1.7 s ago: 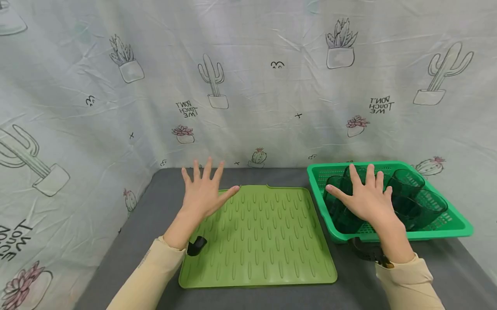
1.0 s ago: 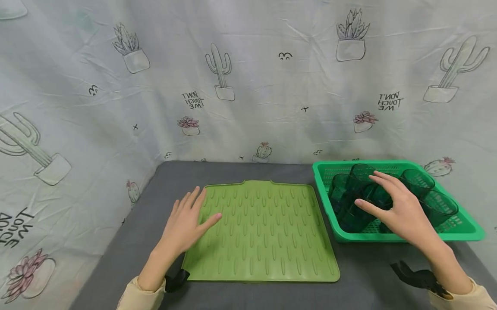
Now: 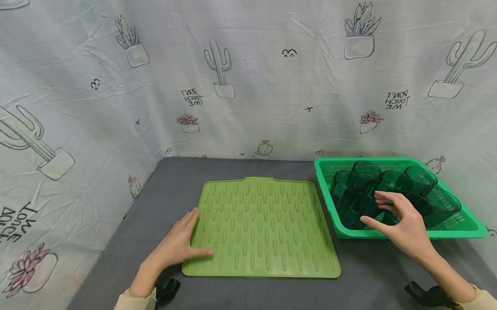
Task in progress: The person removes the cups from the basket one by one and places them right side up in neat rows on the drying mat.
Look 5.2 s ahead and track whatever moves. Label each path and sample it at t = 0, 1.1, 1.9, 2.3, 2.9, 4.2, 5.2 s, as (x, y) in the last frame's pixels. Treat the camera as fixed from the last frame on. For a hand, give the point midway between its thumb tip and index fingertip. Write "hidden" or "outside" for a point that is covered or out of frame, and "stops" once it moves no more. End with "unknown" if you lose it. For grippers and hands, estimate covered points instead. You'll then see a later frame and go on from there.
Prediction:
dark green translucent cup: (358, 212) (353, 209) (351, 207) (352, 207) (351, 206) (355, 204) (252, 189)
right hand: (369, 209) (361, 206) (354, 206) (353, 207) (350, 205) (357, 193) (250, 177)

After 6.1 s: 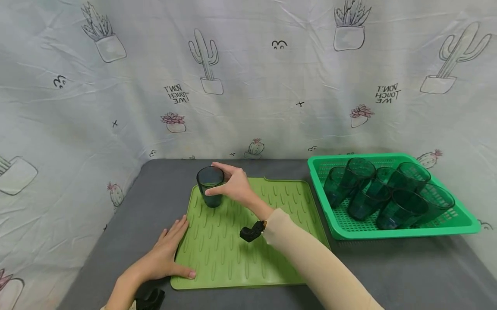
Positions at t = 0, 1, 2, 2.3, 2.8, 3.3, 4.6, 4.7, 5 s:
right hand: (204, 177) (206, 178) (205, 177) (203, 177) (205, 178) (204, 181) (250, 175) (257, 174) (267, 177)

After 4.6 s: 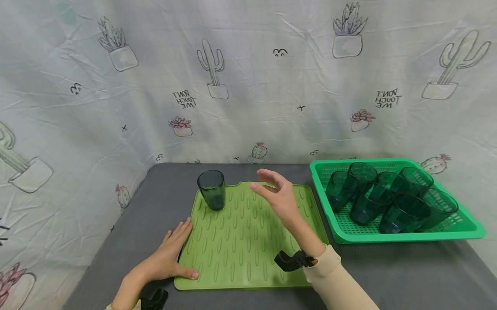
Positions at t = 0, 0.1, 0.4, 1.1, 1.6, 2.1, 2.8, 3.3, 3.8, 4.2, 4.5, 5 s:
right hand: (253, 178) (259, 178) (269, 180) (320, 192) (356, 189) (349, 185) (346, 181) (339, 177) (339, 179) (341, 177) (338, 176) (337, 175)

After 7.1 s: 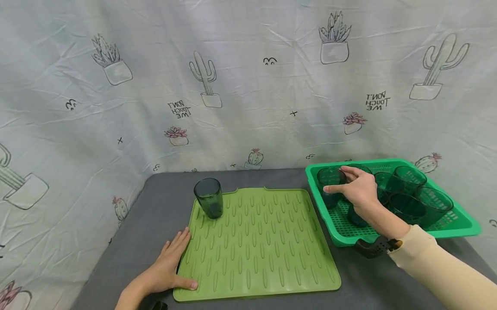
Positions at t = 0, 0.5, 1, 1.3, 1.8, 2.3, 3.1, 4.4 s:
dark green translucent cup: (331, 187) (332, 175) (325, 165) (313, 167) (288, 183) (260, 195) (242, 195) (236, 197)
right hand: (332, 176) (334, 163) (329, 152) (316, 155) (289, 171) (260, 184) (241, 186) (234, 189)

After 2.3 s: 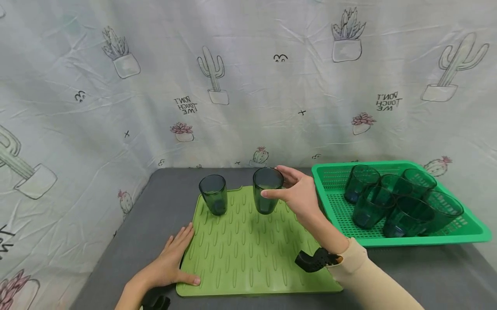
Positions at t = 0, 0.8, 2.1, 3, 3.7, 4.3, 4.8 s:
dark green translucent cup: (267, 190) (247, 192) (242, 193) stops
right hand: (267, 180) (247, 182) (240, 184) (240, 185) (241, 184) (245, 185) (254, 187)

